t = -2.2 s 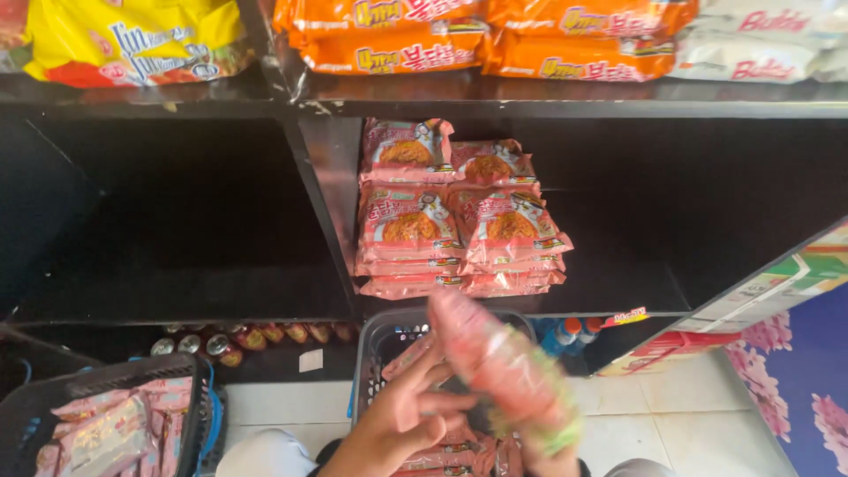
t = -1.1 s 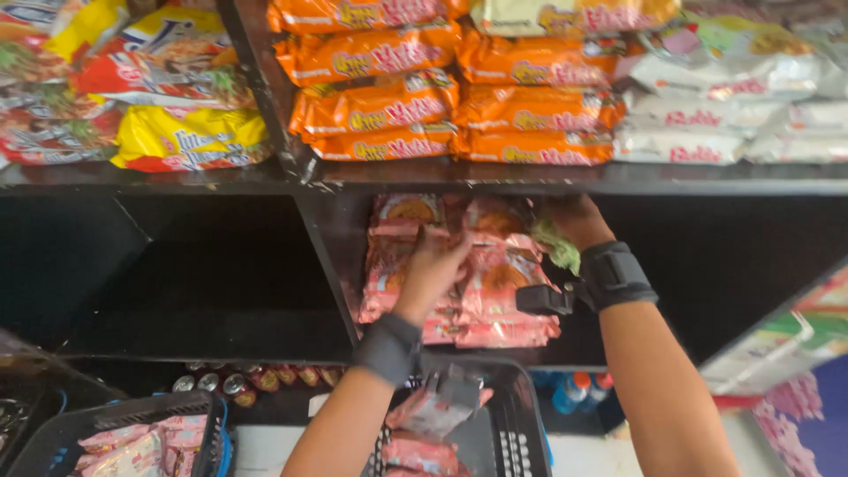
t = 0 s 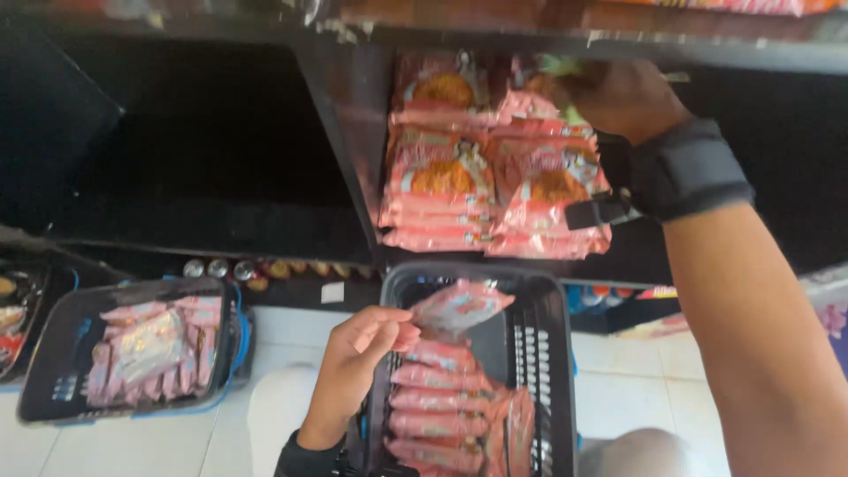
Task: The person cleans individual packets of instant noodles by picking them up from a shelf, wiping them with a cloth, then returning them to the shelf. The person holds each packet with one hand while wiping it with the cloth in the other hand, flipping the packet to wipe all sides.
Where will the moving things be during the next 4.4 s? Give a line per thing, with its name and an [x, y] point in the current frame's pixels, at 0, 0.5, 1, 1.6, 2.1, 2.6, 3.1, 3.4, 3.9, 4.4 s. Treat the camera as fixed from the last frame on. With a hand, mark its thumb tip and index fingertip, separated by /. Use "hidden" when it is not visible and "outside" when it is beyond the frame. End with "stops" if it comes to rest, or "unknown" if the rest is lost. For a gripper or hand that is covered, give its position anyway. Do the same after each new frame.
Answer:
green cleaning cloth: [563, 82] [547, 229] [517, 327] [440, 319] [428, 344] [543, 295] [457, 329] [575, 278] [457, 309] [439, 363]
pink instant noodle packet: [460, 306] [460, 306] [457, 300] [415, 300] [353, 294] [404, 330] [383, 321] [377, 316] [413, 354] [362, 321]
left hand: [395, 321]/[410, 314] [408, 317]/[423, 308] [456, 298]/[431, 290] [388, 278]/[421, 273] [321, 280]/[370, 263] [392, 309]/[406, 298] [410, 323]/[401, 276] [370, 299]/[394, 284] [398, 325]/[411, 334] [316, 293]/[365, 277]
right hand: [562, 78]/[545, 53] [550, 234]/[535, 208] [524, 322]/[516, 320] [435, 370]/[423, 319] [428, 400]/[410, 367] [607, 289]/[563, 259] [476, 336]/[474, 306] [544, 309]/[558, 276] [445, 350]/[441, 309] [430, 399]/[435, 388]

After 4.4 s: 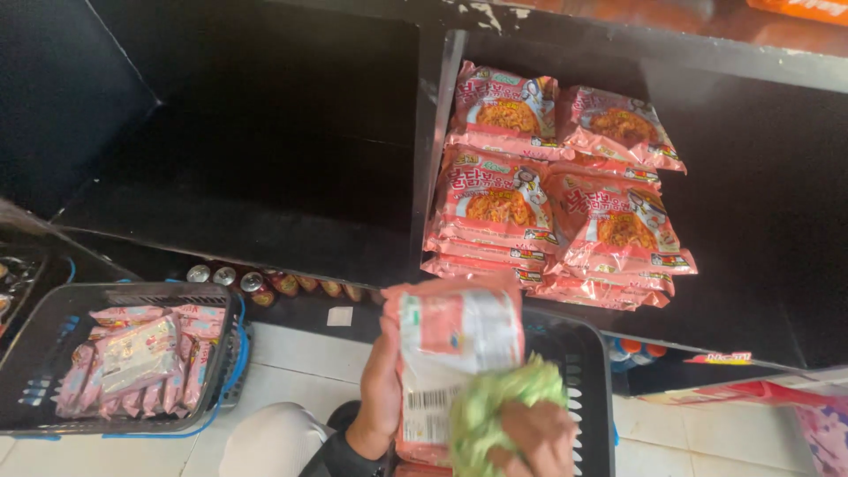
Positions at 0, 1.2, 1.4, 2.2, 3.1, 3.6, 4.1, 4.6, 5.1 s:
green cleaning cloth: [501, 413] [529, 373] [488, 401] [528, 372] [461, 417] [644, 385] [504, 396] [493, 409] [492, 401]
pink instant noodle packet: [457, 360] [478, 375] [482, 370] [480, 410] [453, 368] [547, 380] [524, 352] [536, 362] [526, 360]
left hand: [384, 319]/[435, 309] [440, 383]/[489, 305] [441, 377]/[481, 369] [438, 361]/[489, 344] [404, 308]/[474, 313] [470, 391]/[476, 327] [512, 429]/[514, 348] [510, 444]/[516, 373] [500, 443]/[505, 370]
right hand: [487, 453]/[497, 442] [508, 419]/[518, 374] [479, 433]/[483, 414] [507, 425]/[535, 357] [437, 464]/[424, 450] [625, 374]/[609, 346] [497, 440]/[503, 397] [495, 425]/[502, 414] [488, 437]/[487, 423]

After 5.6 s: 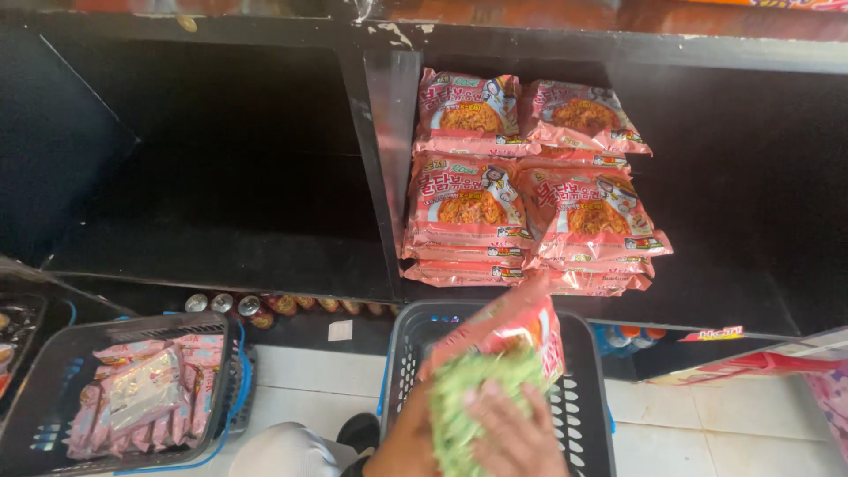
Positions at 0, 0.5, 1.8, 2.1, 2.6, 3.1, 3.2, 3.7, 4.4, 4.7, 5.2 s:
green cleaning cloth: [480, 404] [457, 409] [465, 413] [508, 424] [533, 409] [548, 345] [566, 339] [558, 375] [545, 375] [451, 414] [461, 407]
pink instant noodle packet: [501, 347] [458, 312] [491, 346] [470, 371] [474, 369] [467, 351] [491, 371] [472, 393] [473, 404] [473, 369] [489, 376]
left hand: [466, 420]/[468, 377] [421, 375]/[441, 320] [425, 332]/[464, 325] [430, 333]/[479, 332] [448, 370]/[459, 335] [469, 387]/[468, 338] [491, 402]/[492, 348] [463, 423]/[474, 357] outside/[449, 460] [430, 376]/[466, 386] [436, 390]/[456, 394]
right hand: [487, 443]/[495, 422] [468, 450]/[464, 439] [517, 413]/[487, 395] [496, 439]/[489, 416] [512, 421]/[503, 398] [531, 379]/[551, 326] [555, 359]/[549, 307] [546, 393]/[546, 345] [507, 399]/[548, 327] [434, 467]/[441, 463] [445, 471]/[440, 448]

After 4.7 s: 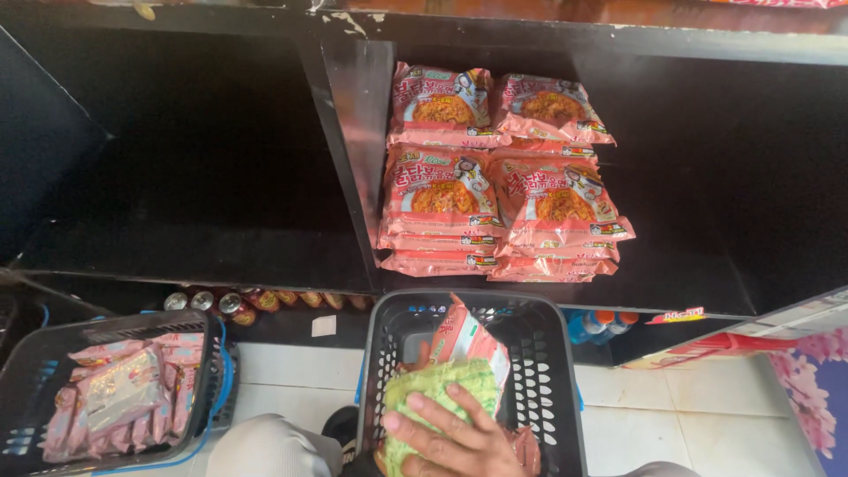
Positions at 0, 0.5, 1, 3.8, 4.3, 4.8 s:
green cleaning cloth: [437, 404] [447, 397] [507, 378] [444, 412] [427, 416] [511, 350]
pink instant noodle packet: [461, 360] [478, 367] [430, 393] hidden [406, 372] [466, 395]
left hand: [419, 370]/[455, 377] [426, 383]/[446, 385] [406, 325]/[471, 337] unknown
right hand: [421, 457]/[428, 452] [432, 460]/[426, 438] [484, 378]/[483, 354] [439, 458]/[439, 426] [424, 450]/[429, 435] [512, 360]/[488, 338]

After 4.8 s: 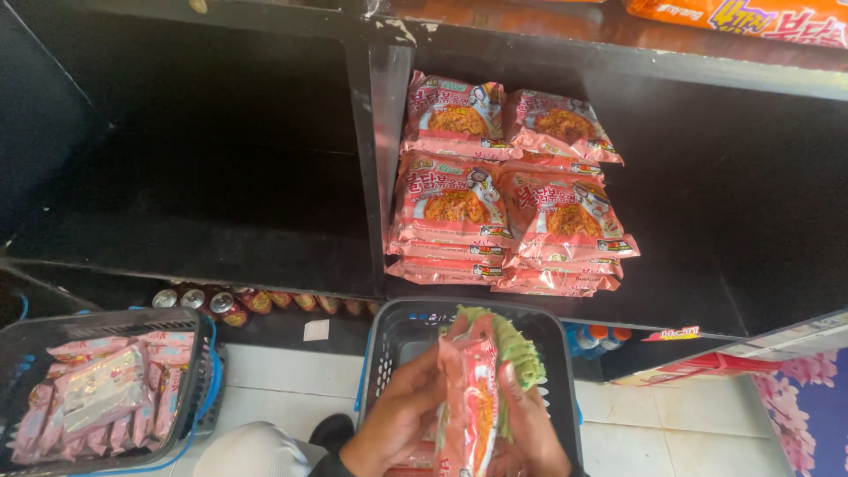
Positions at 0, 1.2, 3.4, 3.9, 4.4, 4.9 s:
green cleaning cloth: [510, 355] [546, 343] [487, 382] [635, 353] [630, 339] [626, 339]
pink instant noodle packet: [466, 397] [491, 381] [409, 369] [539, 359] [546, 178] [506, 78]
left hand: [446, 373]/[465, 334] [482, 402]/[477, 354] [427, 425]/[461, 404] [472, 383]/[481, 354] [456, 178]/[467, 172] [457, 81]/[456, 89]
right hand: [512, 365]/[487, 343] [540, 379]/[533, 366] [476, 406]/[484, 382] [610, 344]/[596, 330] [673, 324]/[649, 302] [665, 322]/[643, 301]

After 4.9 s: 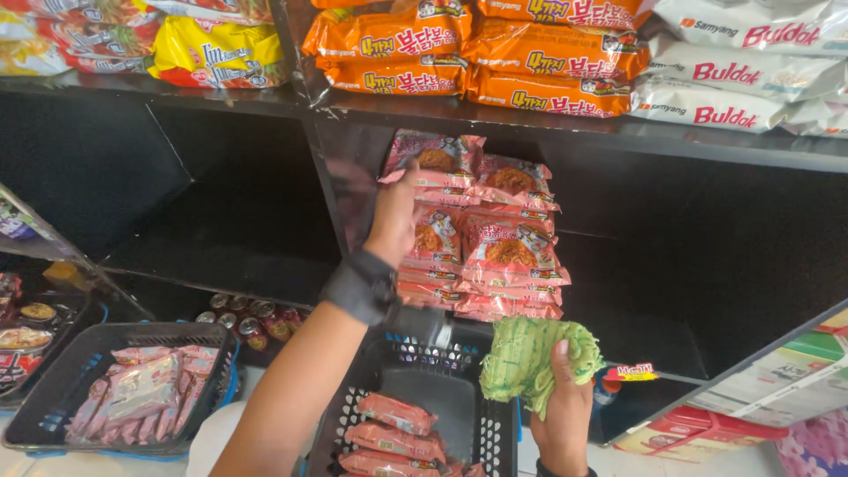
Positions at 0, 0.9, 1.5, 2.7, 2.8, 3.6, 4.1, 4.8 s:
green cleaning cloth: [537, 360] [472, 392] [530, 379] [410, 385] [387, 420] [487, 405] [418, 431] [421, 397]
pink instant noodle packet: [432, 159] hidden hidden [393, 161] stops
pink instant noodle packet: [395, 413] [395, 413] [369, 407] [319, 334] [327, 321] [364, 353] [323, 309] [385, 336]
left hand: [407, 163]/[415, 168] [431, 405]/[421, 404] [397, 433]/[393, 410] [362, 351]/[402, 349] [350, 334]/[398, 336] [367, 366]/[395, 340] [377, 385]/[408, 325] [407, 442]/[432, 371]
right hand: [564, 344]/[554, 329] [500, 367]/[472, 360] [530, 407]/[539, 383] [385, 427]/[398, 377] [375, 454]/[380, 423] [471, 396]/[472, 383] [422, 447]/[420, 409] [401, 422]/[419, 375]

